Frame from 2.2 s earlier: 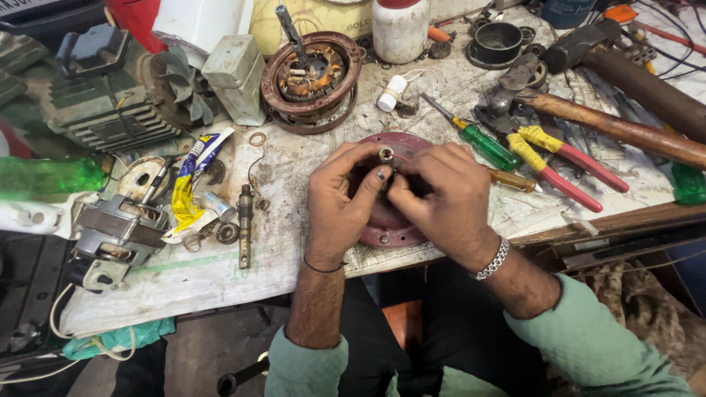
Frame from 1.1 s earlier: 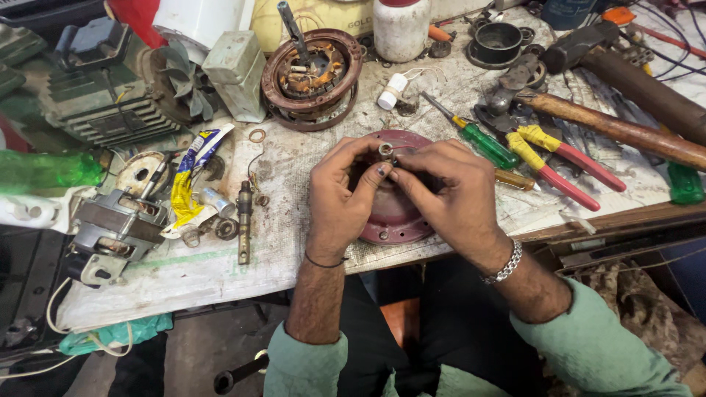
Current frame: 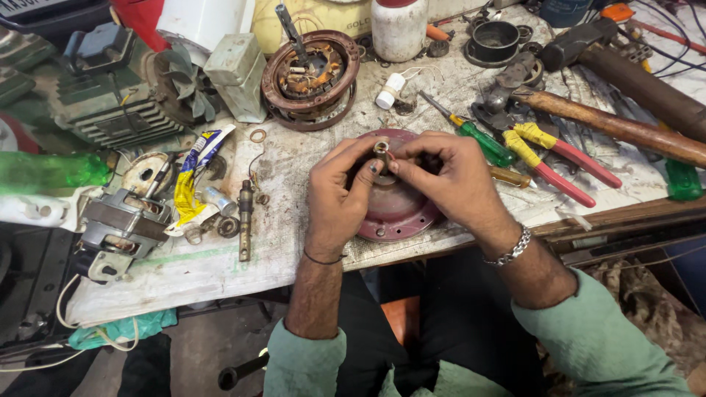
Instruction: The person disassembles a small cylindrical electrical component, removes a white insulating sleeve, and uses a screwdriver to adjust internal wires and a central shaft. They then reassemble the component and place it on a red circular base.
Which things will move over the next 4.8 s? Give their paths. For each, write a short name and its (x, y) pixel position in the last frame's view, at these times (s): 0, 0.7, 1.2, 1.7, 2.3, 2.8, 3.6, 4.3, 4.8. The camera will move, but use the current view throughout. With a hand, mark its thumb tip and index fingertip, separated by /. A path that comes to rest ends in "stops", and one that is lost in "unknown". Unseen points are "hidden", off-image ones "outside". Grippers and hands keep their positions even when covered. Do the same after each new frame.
green-handled screwdriver: (475, 136) (472, 133) (532, 76) (527, 119) (491, 159) (483, 162) (482, 179) (492, 176) (501, 199)
left hand: (378, 163)/(381, 141) (383, 169)/(378, 137) (389, 200)/(371, 172) (410, 247)/(404, 215) (427, 235)/(427, 218) (422, 238)/(428, 219) (420, 239)/(391, 185) (434, 232)/(369, 158) (433, 226)/(369, 159)
right hand: (395, 168)/(396, 159) (489, 156)/(506, 132) (527, 87)/(546, 65) (497, 150)/(591, 59) (470, 193)/(510, 100) (471, 196)/(494, 100) (516, 168)/(494, 148) (546, 151)/(494, 168) (550, 183)/(500, 193)

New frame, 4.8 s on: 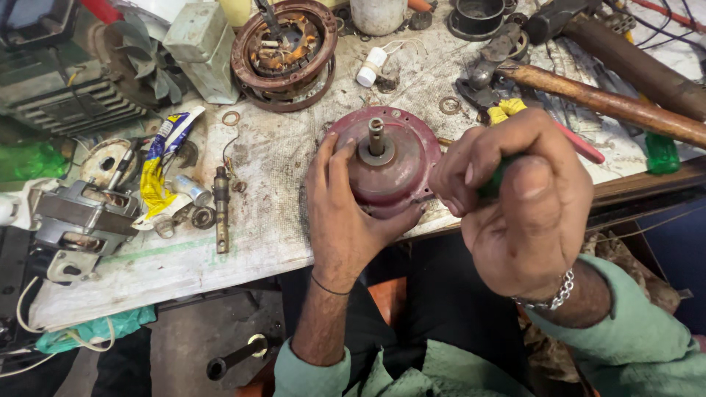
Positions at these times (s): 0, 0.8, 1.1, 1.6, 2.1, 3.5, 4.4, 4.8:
green-handled screwdriver: (492, 180) (499, 165) (488, 166) (457, 151) (462, 138) (449, 159) (587, 76) (578, 75)
left hand: (418, 208)/(350, 140) (424, 215)/(353, 140) (421, 218)/(351, 140) (412, 224)/(342, 139) (406, 224)/(335, 143) (404, 212)/(410, 158) (258, 203)/(217, 154) (349, 215)/(294, 140)
right hand: (542, 161)/(488, 173) (487, 131)/(475, 198) (497, 147)/(455, 155) (423, 191)/(442, 101) (429, 177)/(457, 84) (428, 184)/(447, 99) (550, 101)/(572, 60) (535, 104)/(565, 67)

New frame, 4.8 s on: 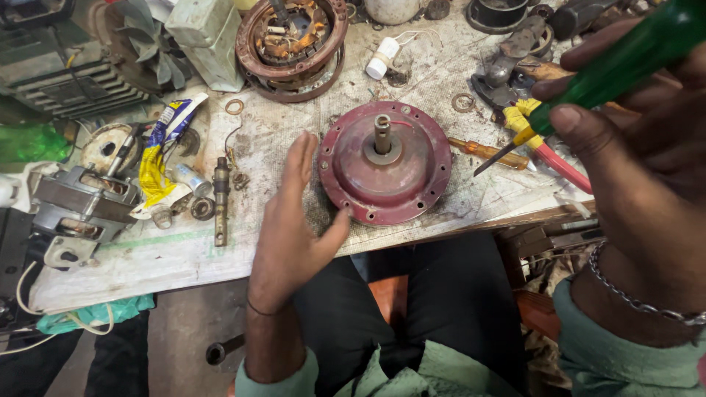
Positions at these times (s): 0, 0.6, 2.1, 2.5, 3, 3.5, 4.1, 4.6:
green-handled screwdriver: (607, 77) (590, 82) (519, 124) (473, 165) (467, 164) (461, 163) (473, 134) (479, 137)
left hand: (352, 212)/(298, 132) (368, 233)/(332, 168) (427, 217)/(430, 192) (425, 216)/(424, 187) (435, 217)/(356, 129) (428, 221)/(351, 130) (422, 214)/(403, 158) (425, 207)/(422, 143)
right hand: (557, 107)/(593, 68) (546, 113)/(569, 71) (479, 167)/(547, 63) (448, 194)/(481, 115) (503, 131)/(489, 188) (464, 181)/(454, 131) (433, 172)/(467, 83) (445, 170)/(482, 68)

